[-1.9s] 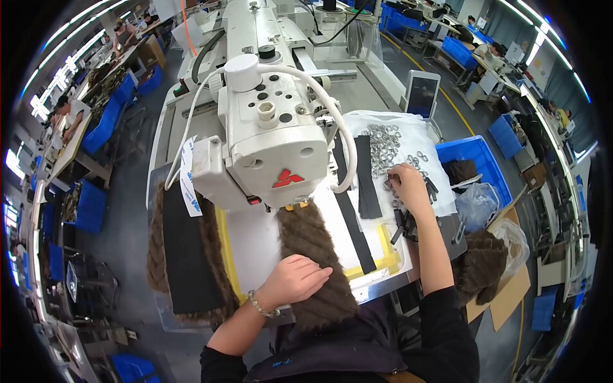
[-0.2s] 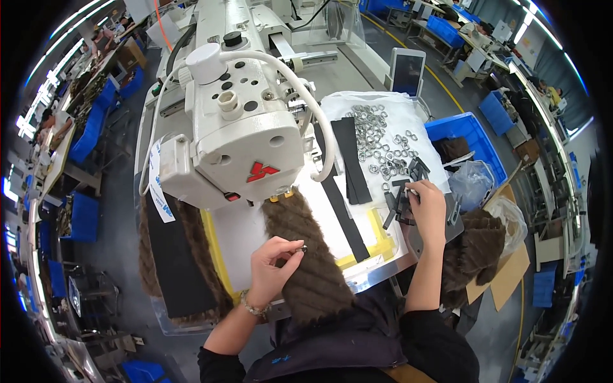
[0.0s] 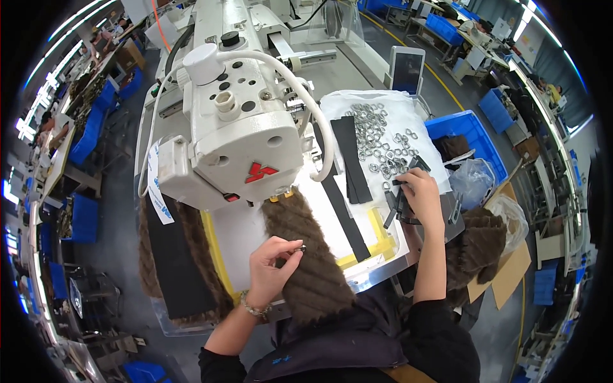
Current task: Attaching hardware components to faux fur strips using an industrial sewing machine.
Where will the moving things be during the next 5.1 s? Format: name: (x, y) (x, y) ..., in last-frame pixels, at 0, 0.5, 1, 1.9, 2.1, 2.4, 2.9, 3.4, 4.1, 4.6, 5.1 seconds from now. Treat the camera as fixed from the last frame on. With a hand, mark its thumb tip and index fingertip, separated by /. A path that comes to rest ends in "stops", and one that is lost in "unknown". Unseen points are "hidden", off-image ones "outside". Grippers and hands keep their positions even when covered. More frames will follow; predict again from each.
metal D-ring: (302, 248) (301, 243) (301, 242) (298, 243) (294, 241) (298, 196) hidden hidden (293, 203) hidden hidden
small black loop tab: (402, 184) (396, 173) (303, 253) (296, 236) (291, 232) (296, 191) hidden hidden hidden hidden hidden
left hand: (299, 253)/(301, 241) (297, 250)/(298, 236) (296, 247)/(296, 235) (296, 249)/(296, 242) (292, 246)/(291, 240) (296, 242)/(296, 234) (298, 244)/(300, 236) (293, 222)/(269, 189) (293, 220)/(284, 197) (293, 219)/(284, 197) (292, 224)/(283, 203)
right hand: (407, 185)/(403, 178) (395, 182)/(393, 175) (311, 269)/(309, 263) (308, 251)/(305, 246) (304, 249)/(302, 244) (304, 206)/(304, 200) (296, 205)/(293, 199) (297, 207)/(294, 201) (301, 207)/(297, 201) (296, 200)/(293, 193) (296, 200)/(292, 195)

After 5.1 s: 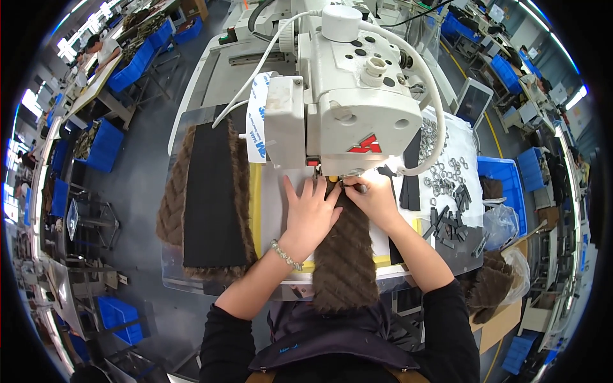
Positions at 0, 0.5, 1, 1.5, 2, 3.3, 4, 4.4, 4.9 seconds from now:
right hand: (349, 187)/(347, 181) (347, 191)/(345, 184) (347, 196)/(345, 188) (346, 198)/(343, 191) (346, 188)/(347, 184) (342, 185)/(349, 179) (343, 188)/(343, 181) (342, 189)/(342, 182) (344, 212)/(342, 183)

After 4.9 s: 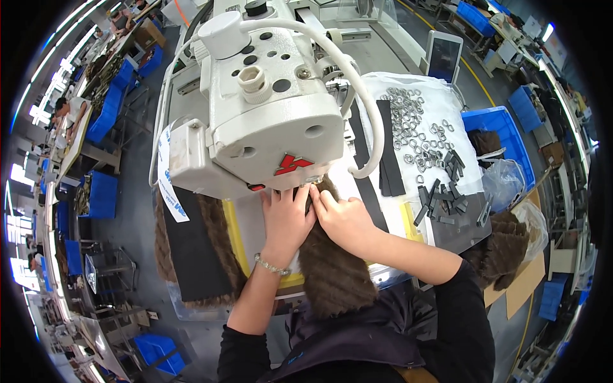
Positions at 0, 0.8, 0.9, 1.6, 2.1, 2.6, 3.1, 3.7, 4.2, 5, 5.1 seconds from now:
brown faux fur strip: (331, 249) (330, 252) (330, 251) (330, 253) (330, 254) (332, 254) (328, 252) (330, 251) (327, 246) (339, 282) (341, 285)
metal D-ring: hidden hidden hidden hidden hidden hidden hidden hidden (313, 190) (336, 270) (340, 276)
small black loop tab: hidden hidden hidden hidden hidden hidden hidden hidden (312, 183) (333, 259) (338, 265)
left hand: (311, 206)/(305, 184) (311, 208)/(307, 184) (311, 209)/(307, 186) (312, 208)/(307, 187) (310, 209)/(305, 189) (310, 212)/(301, 187) (302, 214)/(294, 186) (308, 218)/(297, 190) (293, 261)/(275, 228) (335, 289)/(325, 252) (338, 294)/(329, 256)
right hand: (325, 213)/(315, 185) (327, 219)/(317, 187) (327, 219)/(317, 188) (325, 219)/(316, 189) (325, 218)/(316, 189) (323, 212)/(317, 184) (317, 214)/(312, 185) (323, 223)/(314, 188) (359, 256)/(355, 211) (349, 280)/(350, 251) (349, 277)/(349, 255)

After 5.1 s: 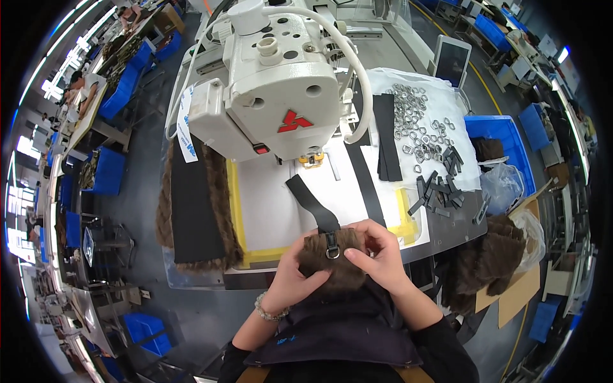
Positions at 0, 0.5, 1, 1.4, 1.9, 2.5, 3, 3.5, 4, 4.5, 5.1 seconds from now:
brown faux fur strip: (332, 262) (333, 266) (332, 267) (329, 264) (319, 275) (313, 278) (320, 285) (484, 276) (489, 266) (490, 252) (492, 254)
small black loop tab: (331, 240) (332, 247) (331, 251) (326, 244) (317, 256) (321, 266) (325, 274) hidden hidden hidden hidden
left hand: (329, 272)/(323, 232) (329, 276)/(322, 234) (324, 278)/(317, 234) (323, 271)/(314, 224) (300, 259)/(304, 256) (294, 241)/(293, 247) (296, 234)/(301, 224) (391, 314)/(414, 282) (383, 292)/(398, 276) (364, 278)/(374, 266) (372, 256)/(377, 210)
right hand: (341, 253)/(343, 232) (342, 244)/(339, 240) (338, 255)/(340, 243) (331, 255)/(335, 247) (329, 263)/(329, 258) (320, 276)/(318, 257) (330, 288)/(314, 257) (532, 263)/(539, 236) (520, 260)/(527, 265) (519, 230)/(527, 221) (421, 224)/(419, 213)

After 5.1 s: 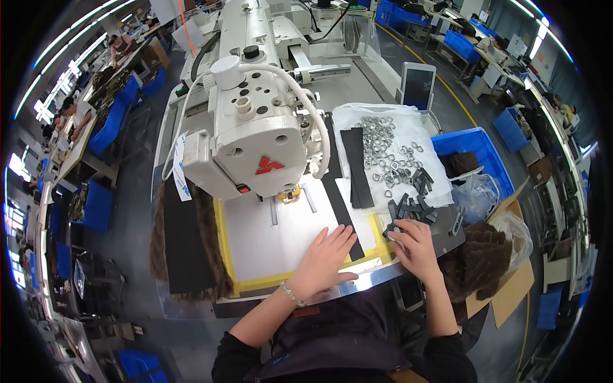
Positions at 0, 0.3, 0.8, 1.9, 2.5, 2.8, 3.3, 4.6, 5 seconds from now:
long black fabric strap: (342, 215) (341, 241) (349, 240) (326, 222) (325, 221) (329, 223) (332, 225) (317, 236) (316, 231)
long black fabric strap: (332, 148) (332, 148) (332, 148) (332, 148) (332, 148) (332, 148) (332, 148) (329, 208) (315, 202)
small black loop tab: (392, 228) hidden hidden (333, 255) (336, 255) (335, 249) hidden hidden hidden
left hand: (355, 278)/(354, 235) (350, 300)/(354, 273) (353, 294)/(353, 280) (329, 251)/(333, 255) (330, 256)/(334, 256) (334, 252)/(334, 249) (331, 256)/(339, 250) (335, 278)/(346, 271) (333, 274)/(341, 266)
right hand: (397, 243)/(394, 233) (367, 287)/(355, 272) (370, 291)/(360, 280) (336, 256)/(339, 252) (337, 259)/(339, 252) (333, 261)/(347, 231) (352, 247)/(347, 224) (335, 205)/(320, 196) (351, 260)/(316, 242)

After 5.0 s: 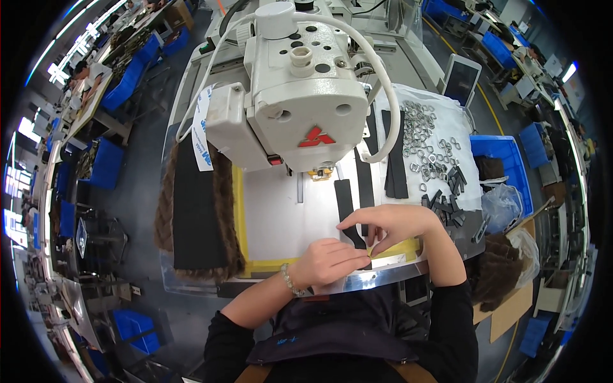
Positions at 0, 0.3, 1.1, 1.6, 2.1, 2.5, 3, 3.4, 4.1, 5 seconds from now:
long black fabric strap: (347, 216) (333, 222) (354, 203) (347, 199) (342, 194) (329, 188) (327, 187) (322, 182) (321, 181) (322, 176)
left hand: (355, 265)/(366, 258) (356, 261)/(365, 257) (350, 244)/(356, 239) (347, 237)/(352, 232) (342, 233)/(347, 225) (329, 217)/(333, 208) (330, 221)/(338, 206) (328, 214)/(334, 195) (342, 224)/(334, 193) (344, 224)/(332, 184)
right hand: (375, 252)/(342, 227) (364, 248)/(337, 236) (367, 211)/(357, 199) (357, 197)/(343, 178) (358, 185)/(341, 166) (360, 188)/(345, 173) (363, 187)/(355, 179) (363, 188)/(358, 181) (362, 192)/(358, 185) (360, 192)/(358, 185)

